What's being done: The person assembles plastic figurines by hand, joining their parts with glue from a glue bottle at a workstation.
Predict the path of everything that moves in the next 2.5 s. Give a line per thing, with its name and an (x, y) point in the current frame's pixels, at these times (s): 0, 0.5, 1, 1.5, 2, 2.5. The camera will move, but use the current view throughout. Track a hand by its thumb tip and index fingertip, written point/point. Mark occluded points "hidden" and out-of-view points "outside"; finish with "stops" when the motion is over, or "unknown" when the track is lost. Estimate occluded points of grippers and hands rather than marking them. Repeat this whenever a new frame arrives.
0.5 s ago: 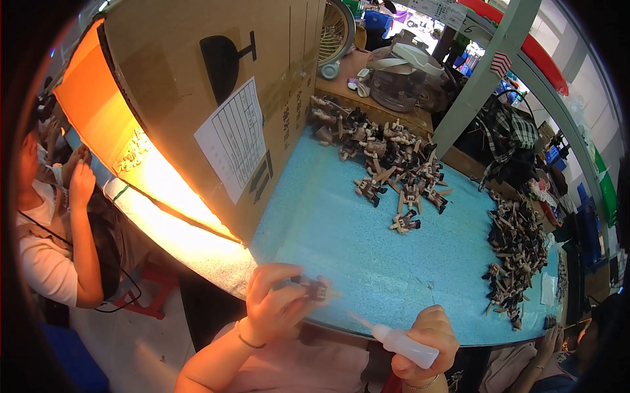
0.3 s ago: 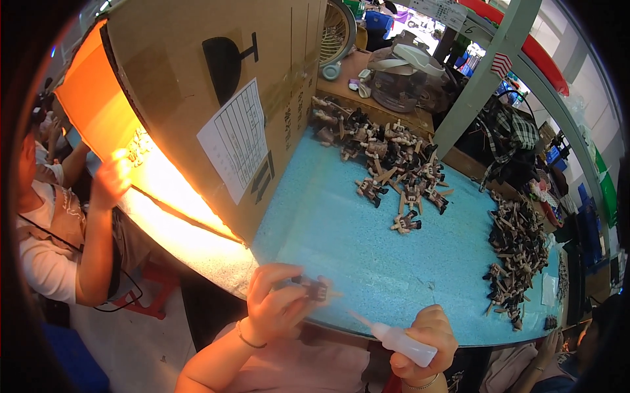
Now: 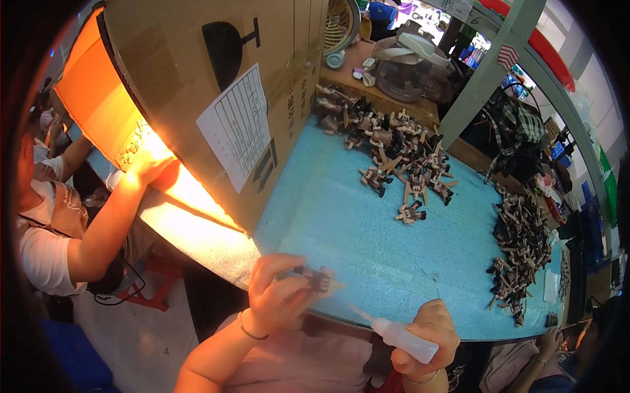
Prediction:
small plastic figurine: (319, 282) (319, 280) (313, 279) (307, 277) (291, 272) (288, 270)
white plastic glue bottle: (404, 340) (405, 345) (411, 347) (408, 347) (398, 341) (389, 338)
left hand: (316, 285)/(302, 280) (316, 284)/(301, 279) (304, 277)/(296, 277) (301, 280)/(293, 273) (299, 275)/(287, 267) (297, 274)/(285, 266)
right hand: (384, 360)/(417, 324) (371, 363)/(410, 330) (386, 382)/(420, 334) (384, 380)/(417, 333) (361, 367)/(401, 325) (354, 362)/(393, 323)

